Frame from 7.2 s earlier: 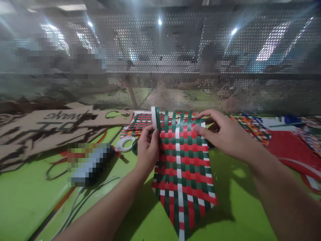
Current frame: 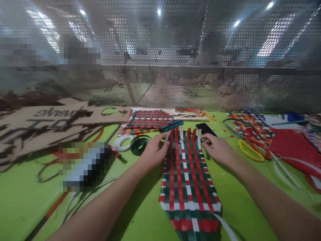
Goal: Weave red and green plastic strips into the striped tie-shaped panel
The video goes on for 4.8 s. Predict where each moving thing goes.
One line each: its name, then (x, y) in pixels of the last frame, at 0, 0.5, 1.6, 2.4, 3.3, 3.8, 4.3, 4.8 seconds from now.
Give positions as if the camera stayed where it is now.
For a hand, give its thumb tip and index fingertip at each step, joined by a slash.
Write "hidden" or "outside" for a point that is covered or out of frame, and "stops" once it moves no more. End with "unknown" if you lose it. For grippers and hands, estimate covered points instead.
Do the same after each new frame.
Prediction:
red, green and white woven tie-shaped panel: (187, 182) (187, 182) (190, 187) (191, 189) (190, 191) stops
left hand: (167, 144)/(170, 136) (160, 145)/(161, 141) (159, 143)/(159, 151) (168, 165)/(158, 163) (165, 159)/(164, 151) (167, 161)/(161, 152) (165, 161)/(160, 154) (164, 162)/(161, 157)
right hand: (202, 144)/(200, 140) (202, 146)/(203, 146) (197, 151)/(197, 151) (194, 158)/(198, 153) (198, 159)/(198, 151) (196, 161)/(194, 151) (195, 161)/(191, 151) (195, 160)/(190, 152)

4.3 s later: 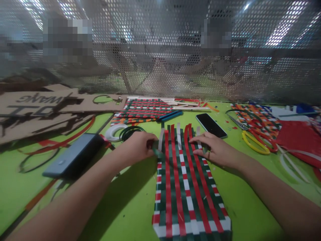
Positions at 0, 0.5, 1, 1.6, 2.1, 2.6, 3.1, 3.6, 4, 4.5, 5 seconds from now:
left hand: (161, 153)/(156, 145) (160, 154)/(157, 148) (161, 156)/(163, 154) (158, 157)/(160, 155) (163, 144)/(157, 148) (155, 148)/(151, 152) (156, 149)/(148, 154) (165, 149)/(160, 148) (161, 147)/(163, 147) (165, 147)/(162, 148) (162, 148)/(160, 146)

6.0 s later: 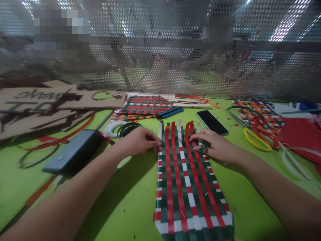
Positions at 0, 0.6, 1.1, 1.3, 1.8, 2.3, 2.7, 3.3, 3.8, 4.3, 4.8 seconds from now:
left hand: (163, 144)/(160, 145) (165, 147)/(156, 146) (153, 150)/(159, 155) (151, 155)/(157, 158) (156, 158)/(163, 159) (160, 157)/(171, 147) stops
right hand: (196, 149)/(189, 141) (196, 149)/(189, 141) (197, 149)/(190, 140) (197, 149)/(190, 141) (195, 149)/(190, 141) (202, 147)/(195, 142) (200, 140)/(201, 144) (199, 139)/(204, 143) (193, 141)/(198, 145) (198, 140)/(202, 143) (194, 140)/(199, 144)

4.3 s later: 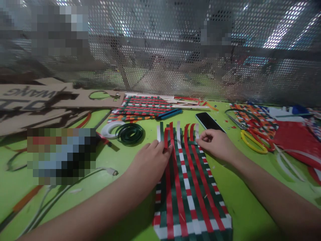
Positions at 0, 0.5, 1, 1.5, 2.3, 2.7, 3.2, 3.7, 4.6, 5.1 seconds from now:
left hand: (159, 160)/(171, 147) (159, 161)/(170, 148) (160, 162)/(170, 148) (160, 159)/(172, 146) (160, 158)/(171, 147) (159, 158)/(171, 147) (161, 158)/(167, 151) (159, 162)/(167, 149) (168, 161)/(169, 148) (164, 164)/(168, 150)
right hand: (197, 142)/(200, 145) (193, 142)/(197, 146) (194, 143)/(192, 143) (197, 140)/(197, 138) (198, 141)/(197, 144) (197, 144)/(198, 143) (198, 146)/(195, 150) unknown

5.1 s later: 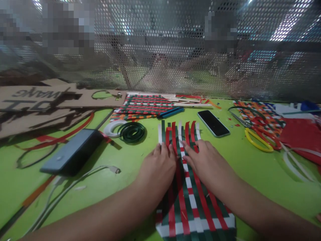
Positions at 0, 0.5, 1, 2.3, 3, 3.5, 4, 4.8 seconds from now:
left hand: (166, 162)/(170, 149) (166, 163)/(170, 147) (167, 159)/(170, 149) (167, 159)/(170, 149) (164, 157)/(170, 147) (167, 151)/(165, 155) (172, 152)/(170, 154) (175, 157)/(173, 151)
right hand: (188, 157)/(185, 143) (188, 157)/(184, 143) (189, 157)/(184, 143) (196, 160)/(186, 148) (195, 154)/(187, 143) (205, 144)/(197, 142) (203, 140)/(204, 142) (189, 152)/(185, 145)

